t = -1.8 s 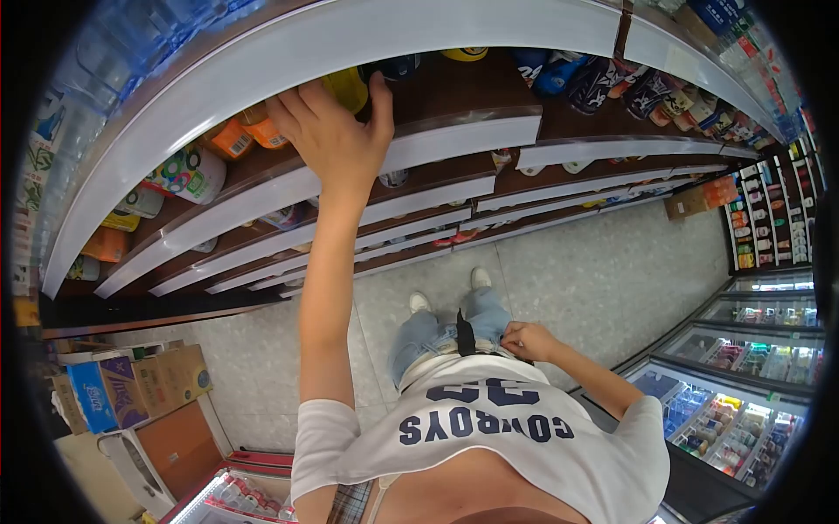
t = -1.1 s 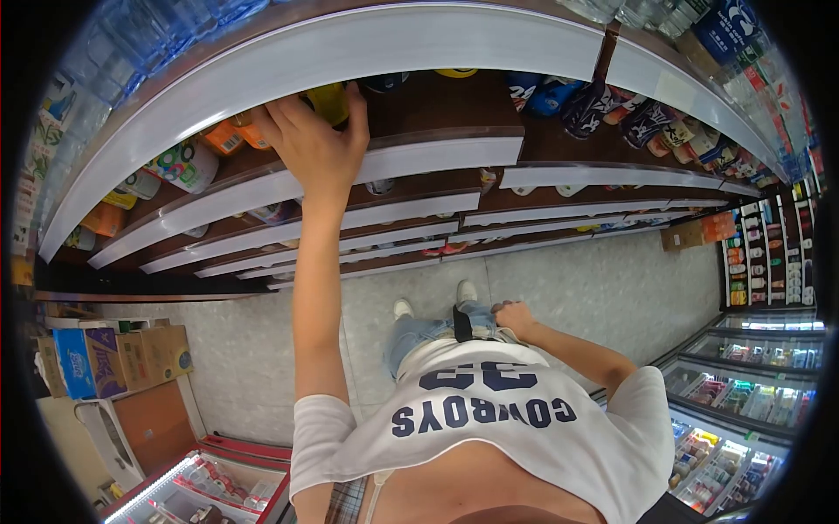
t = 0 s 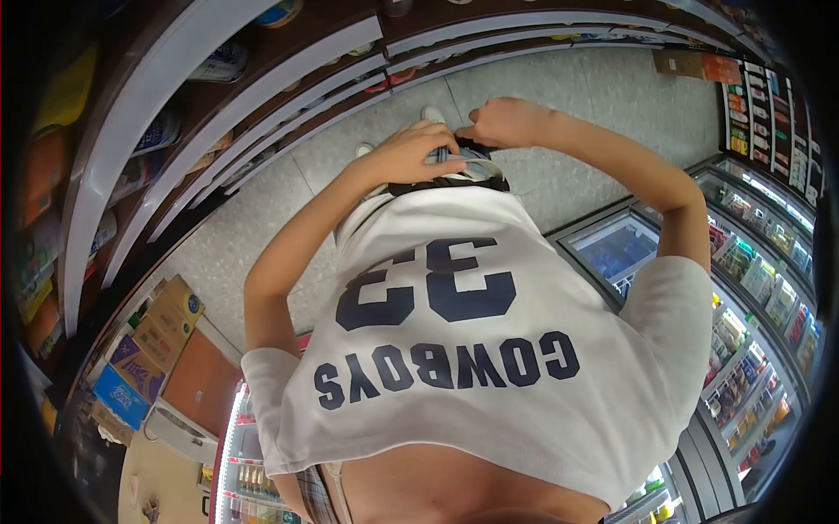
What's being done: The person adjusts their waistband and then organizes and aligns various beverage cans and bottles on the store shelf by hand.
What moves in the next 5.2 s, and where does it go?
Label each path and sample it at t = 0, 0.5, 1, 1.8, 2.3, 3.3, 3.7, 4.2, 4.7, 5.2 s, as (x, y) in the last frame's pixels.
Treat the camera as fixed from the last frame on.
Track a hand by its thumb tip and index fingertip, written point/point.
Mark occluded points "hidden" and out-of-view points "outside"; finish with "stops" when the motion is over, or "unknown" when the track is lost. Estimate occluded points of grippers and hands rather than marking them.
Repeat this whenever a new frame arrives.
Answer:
left hand: (458, 170)/(456, 154) (451, 170)/(452, 153) (446, 183)/(449, 165) (466, 180)/(463, 165) (513, 175)/(499, 164) (514, 162)/(506, 158) (450, 195)/(448, 191) (218, 251)/(221, 239) (141, 300)/(146, 282) unknown
right hand: (481, 140)/(469, 136) (480, 130)/(454, 130) (480, 138)/(454, 136) (510, 179)/(496, 160) (529, 175)/(508, 160) (551, 176)/(536, 167) (461, 209)/(470, 188) (170, 185)/(171, 159) unknown

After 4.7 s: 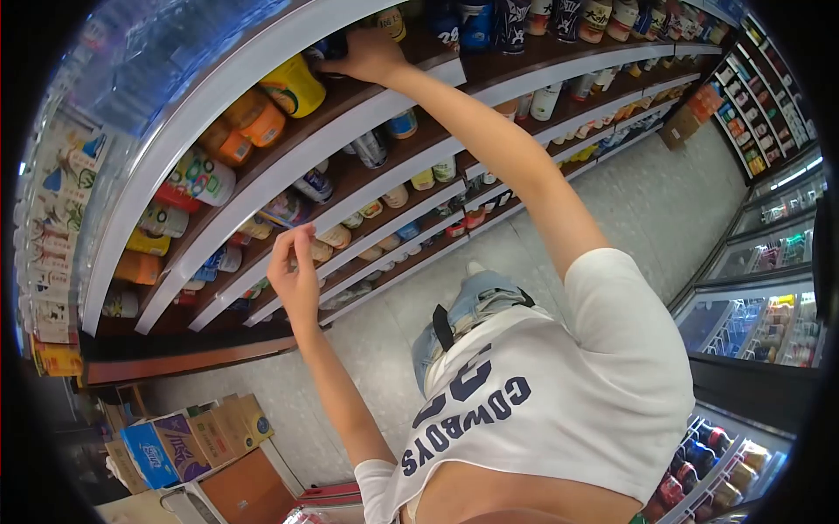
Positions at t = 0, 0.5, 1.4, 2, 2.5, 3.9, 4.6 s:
yellow drink can: (294, 86) (294, 86) (294, 86) (302, 90) (298, 83) (297, 87) (317, 68)
yellow drink can: (388, 24) (388, 24) (388, 24) (388, 24) (340, 52) (379, 42) (375, 25)
blue Pepsi can: (328, 52) (406, 33) (391, 37) hidden hidden (344, 44) (344, 44)
left hand: (303, 233)/(309, 229) (297, 118)/(278, 114) (310, 103)/(273, 105) (310, 82)/(270, 92) (307, 88)/(273, 88) (311, 94)/(277, 90) (343, 68)/(295, 72)
right hand: (317, 72)/(348, 44) (399, 38)/outside (408, 13)/(389, 11) (376, 27)/(380, 3) (326, 41)/(317, 15) (376, 44)/(374, 20) (371, 44)/(379, 25)

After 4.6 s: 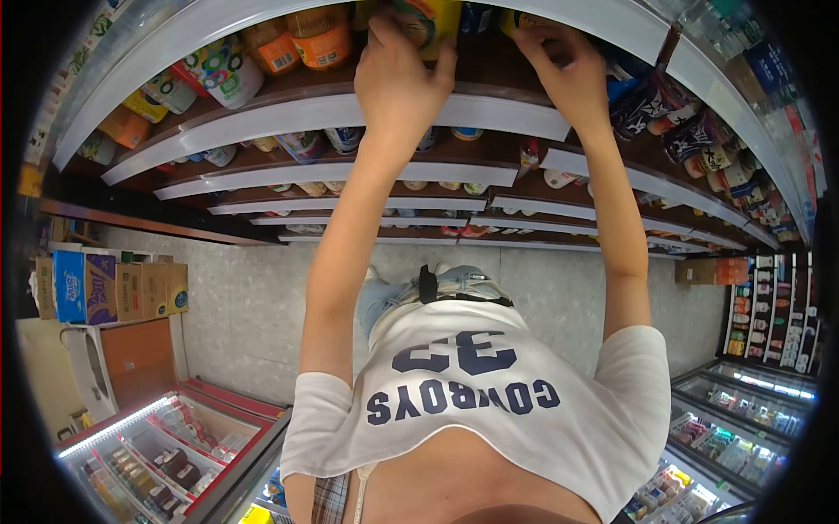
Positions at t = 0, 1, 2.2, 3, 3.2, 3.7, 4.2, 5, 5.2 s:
yellow drink can: (427, 24) hidden (330, 40) (330, 40) (333, 35) hidden hidden hidden hidden
yellow drink can: (527, 25) (518, 42) stops
orange juice bottle: (320, 35) (331, 32) (285, 45) (276, 41) (275, 48) (275, 48) (274, 50) (427, 33) (428, 32)
red herbal tea can: hidden hidden hidden (385, 31) (408, 30) (415, 31) (402, 19) (396, 20) (395, 20)
left hand: (457, 44)/(399, 13) (335, 40)/(263, 5) (311, 61)/(231, 33) (313, 69)/(288, 49) (337, 59)/(305, 45) (368, 21)/(357, 14) (278, 54)/(240, 61) (425, 50)/(397, 10) (415, 39)/(397, 26)
right hand: (507, 43)/(528, 26) outside outside (391, 2)/outside (410, 7)/outside (452, 58)/(445, 10) (413, 27)/(423, 14) (448, 106)/(455, 98) (429, 121)/(441, 115)

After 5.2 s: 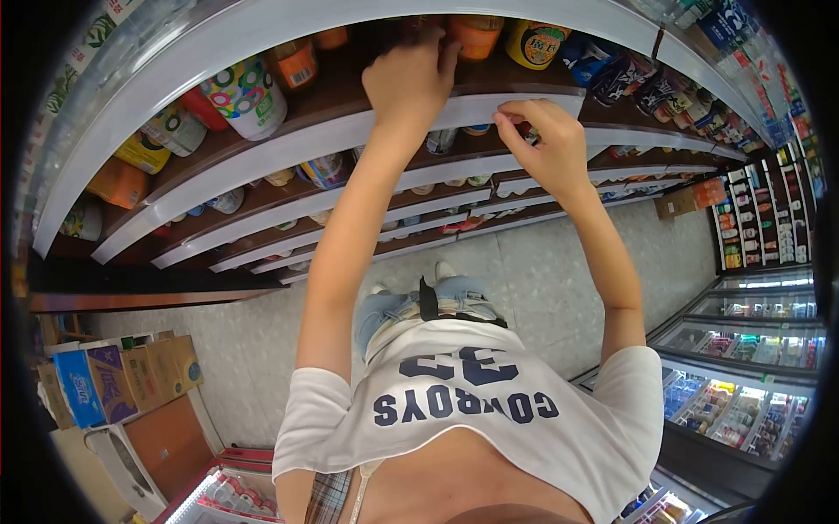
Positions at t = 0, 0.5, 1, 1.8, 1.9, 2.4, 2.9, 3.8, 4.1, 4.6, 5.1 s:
orange juice bottle: (294, 62) (294, 62) (294, 62) (346, 47) (331, 52) hidden hidden hidden (364, 29) stops
orange juice bottle: hidden hidden (403, 45) (424, 53) (424, 53) (424, 53) (424, 53) (424, 53) (424, 53) (411, 46) (282, 64)
soda can with colorful rings: (245, 97) (241, 96) (245, 94) (249, 94) (248, 92) (246, 92) (245, 94) hidden hidden (300, 51) (300, 51)
black Pepsi can: hidden hidden hidden hidden hidden hidden hidden (294, 63) (270, 56) (263, 58) hidden
left hand: (460, 48)/(436, 36) (247, 119)/(223, 116) (227, 128)/(220, 127) (231, 124)/(228, 122) (233, 123)/(229, 120) (237, 123)/(229, 120) (253, 123)/(229, 124) (271, 80)/(251, 62) (273, 86)/(258, 71) (299, 87)/(290, 68) (224, 98)/(159, 103)
right hand: (497, 119)/(506, 114) (318, 33)/(333, 0) (389, 43)/(429, 14) (319, 44)/(353, 21) (309, 50)/(346, 9) (293, 32)/outside (266, 23)/outside (287, 88)/(313, 29) (276, 63)/(285, 35) (393, 58)/(446, 19) (270, 79)/(301, 32)

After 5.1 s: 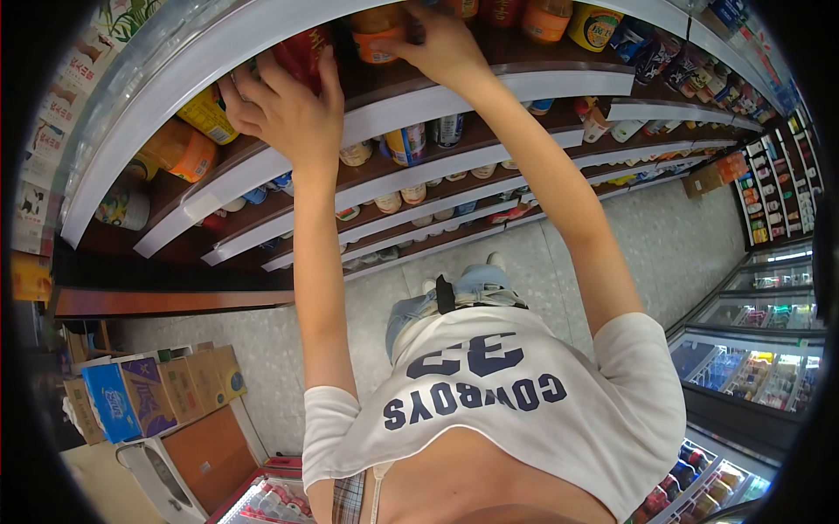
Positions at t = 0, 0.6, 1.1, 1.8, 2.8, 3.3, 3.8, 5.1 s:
orange juice bottle: (379, 34) (348, 43) stops
soda can with colorful rings: (416, 16) (416, 16) (416, 16) (416, 16) (407, 20) (409, 25) (476, 40) (537, 31)
red herbal tea can: (303, 56) (309, 52) (430, 63) (483, 29) hidden hidden hidden (395, 22)
white and green soda can: (259, 86) (259, 86) (259, 86) (259, 86) (255, 88) (251, 74) (291, 80) hidden
left hand: (335, 51)/(262, 46) (341, 47)/(288, 34) (438, 82)/(428, 64) (417, 31)/(346, 14) (268, 87)/(229, 92) (285, 57)/(208, 74) (325, 96)/(262, 60) outside
right hand: (375, 44)/(399, 5) (441, 95)/(447, 66) (431, 99)/(439, 26) (477, 34)/(511, 27) outside (430, 11)/outside (507, 60)/(533, 38) (542, 51)/(570, 14)

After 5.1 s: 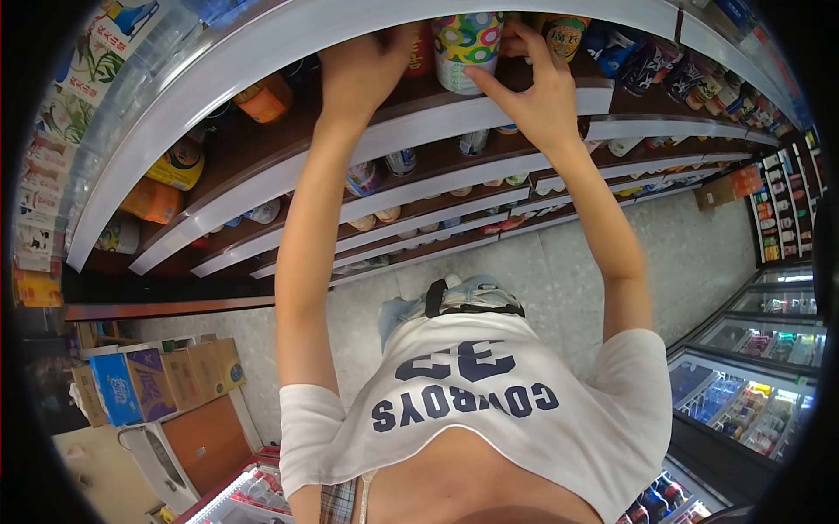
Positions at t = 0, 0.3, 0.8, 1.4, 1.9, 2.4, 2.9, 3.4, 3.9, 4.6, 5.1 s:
soda can with colorful rings: (467, 51) (466, 52) (393, 56) (363, 59) stops
black Pepsi can: hidden hidden hidden (184, 143) (191, 155) (195, 156) (200, 158) hidden hidden hidden hidden
blue Pepsi can: hidden hidden hidden hidden hidden hidden hidden (195, 164) (198, 160) (184, 166) (225, 129)
left hand: (409, 21)/outside (363, 40)/(337, 25) (277, 103)/(248, 90) (176, 207)/(157, 210) (154, 225)/(147, 223) (155, 228)/(154, 224) (158, 230)/(156, 225) (156, 231)/(156, 227) (205, 191)/(178, 179) (200, 185)/(178, 181) (235, 140)/(215, 138)
right hand: (470, 76)/(506, 24) (471, 78)/(504, 24) (402, 64)/(429, 27) (178, 143)/(179, 104) (175, 151)/(174, 100) (172, 192)/(155, 158) (197, 169)/(212, 140) (213, 143)/(244, 107) (268, 104)/(284, 93) (213, 95)/(219, 72) (288, 182)/(287, 173)

